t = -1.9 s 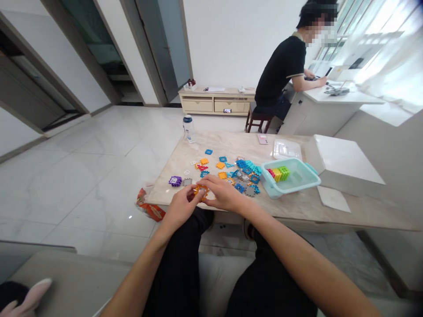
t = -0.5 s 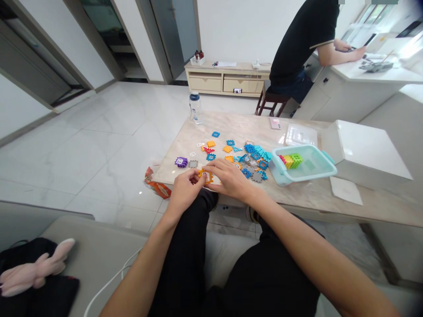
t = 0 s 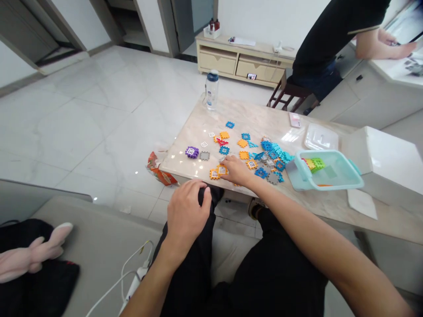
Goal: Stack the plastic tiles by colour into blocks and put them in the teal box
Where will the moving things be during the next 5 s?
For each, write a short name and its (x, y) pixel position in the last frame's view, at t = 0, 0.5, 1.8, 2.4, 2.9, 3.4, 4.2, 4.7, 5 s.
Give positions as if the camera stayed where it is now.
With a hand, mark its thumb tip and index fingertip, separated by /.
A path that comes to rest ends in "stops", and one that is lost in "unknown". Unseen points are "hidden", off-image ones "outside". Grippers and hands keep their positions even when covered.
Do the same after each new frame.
stack of orange tiles: (222, 171) (216, 175) hidden (281, 153) (273, 154) (276, 156) (277, 156) (285, 151) (276, 151)
left hand: (206, 188)/(207, 186) (194, 187)/(196, 185) (252, 172)/(253, 147) (293, 167)/(292, 150) (279, 165)/(287, 149) (282, 170)/(294, 152) (282, 170)/(298, 152) (275, 172)/(286, 136) (284, 156)/(277, 151)
right hand: (221, 176)/(220, 167) (216, 180)/(216, 173) (251, 154)/(246, 159) (292, 152)/(278, 155) (287, 150)/(271, 154) (284, 153)/(271, 154) (280, 158)/(269, 162) (277, 156)/(275, 155) (270, 160)/(275, 145)

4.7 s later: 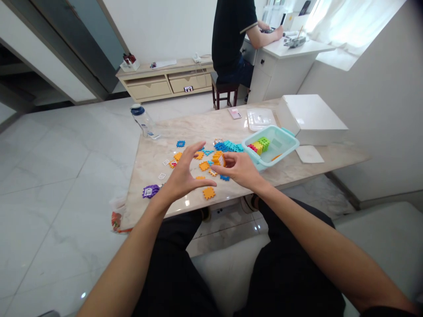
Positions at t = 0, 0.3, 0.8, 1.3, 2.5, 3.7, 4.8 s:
stack of orange tiles: (218, 159) (213, 161) (200, 155) (185, 164) (204, 167) (203, 169) (199, 165)
left hand: (218, 184)/(210, 147) (218, 165)/(216, 160) (205, 155)/(204, 159) (187, 159)/(188, 164) (210, 165)/(206, 173) (209, 168)/(207, 176) (201, 163)/(206, 164)
right hand: (211, 168)/(214, 166) (214, 171)/(211, 156) (211, 171)/(208, 152) (217, 172)/(210, 171) (207, 173)/(205, 160) (204, 177)/(203, 171) (199, 176)/(193, 158)

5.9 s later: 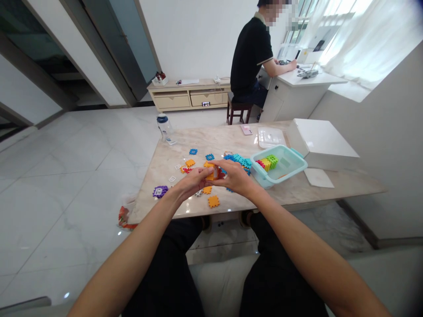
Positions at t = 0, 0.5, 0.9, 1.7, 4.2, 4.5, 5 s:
right hand: (208, 183)/(205, 165) (207, 184)/(204, 165) (211, 180)/(207, 163) (210, 181)/(207, 164) (212, 178)/(211, 164) stops

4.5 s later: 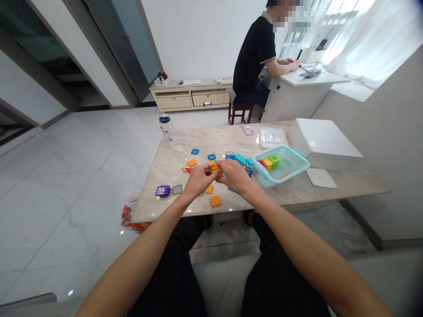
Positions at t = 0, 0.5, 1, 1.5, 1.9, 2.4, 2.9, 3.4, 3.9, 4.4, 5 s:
stack of orange tiles: (214, 168) (213, 168) (213, 168) (215, 169) (217, 162) (209, 162) (216, 169) (216, 171) (217, 174) (216, 174) (223, 186)
left hand: (223, 171)/(220, 173) (219, 169)/(217, 173) (220, 169)/(218, 172) (220, 168)/(217, 170) (221, 165)/(217, 163) (212, 158)/(210, 162) (224, 167)/(221, 171) (224, 172)/(219, 174) (223, 173)/(218, 177) (222, 173)/(218, 177) (206, 174)/(203, 167)
right hand: (217, 177)/(214, 166) (215, 177)/(213, 166) (214, 177)/(212, 165) (215, 178)/(215, 164) (229, 165)/(226, 158) (218, 173)/(216, 155) (216, 176)/(214, 166) (216, 178)/(215, 169) (216, 180)/(216, 173) (215, 181)/(216, 174) (222, 193)/(223, 185)

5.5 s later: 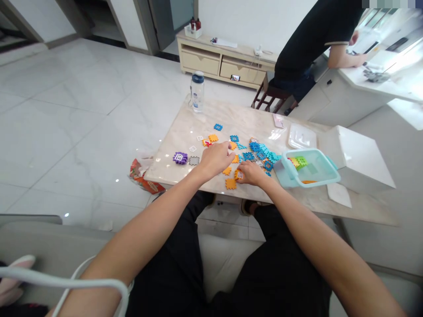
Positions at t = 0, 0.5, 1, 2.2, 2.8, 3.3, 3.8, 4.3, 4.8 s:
orange tile with white centre: hidden hidden hidden hidden hidden (255, 165) (259, 161) (262, 157) (264, 155)
left hand: (232, 153)/(231, 149) (233, 152)/(232, 150) (230, 150)/(229, 148) (262, 168)/(262, 169) (253, 165)/(250, 167) (234, 163)/(232, 165) (230, 160)/(228, 164) (243, 161)/(241, 164) (259, 163)/(256, 153)
right hand: (237, 180)/(239, 173) (239, 178)/(239, 170) (239, 180)/(240, 168) (281, 173)/(274, 173) (270, 173)/(272, 169) (253, 166)/(257, 163) unknown

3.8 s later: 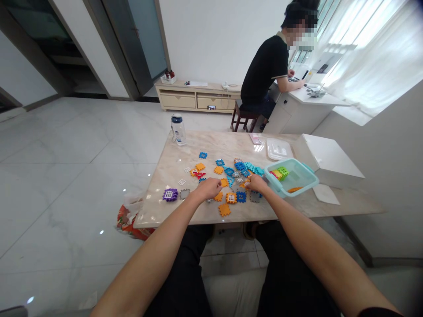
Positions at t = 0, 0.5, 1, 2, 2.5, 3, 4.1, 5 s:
orange tile with white centre: (248, 181) (250, 176) (251, 175) (241, 172) (220, 175) (223, 172) (246, 180) (251, 181)
orange tile with white centre: hidden hidden hidden (254, 186) (243, 182) (246, 169) (255, 180) (260, 177)
left hand: (220, 187)/(220, 191) (233, 185)/(232, 188) (247, 184)/(243, 174) (244, 172)/(239, 176) (222, 177)/(220, 178) (228, 174)/(225, 176) (254, 182)/(253, 183) (258, 177)/(252, 183)

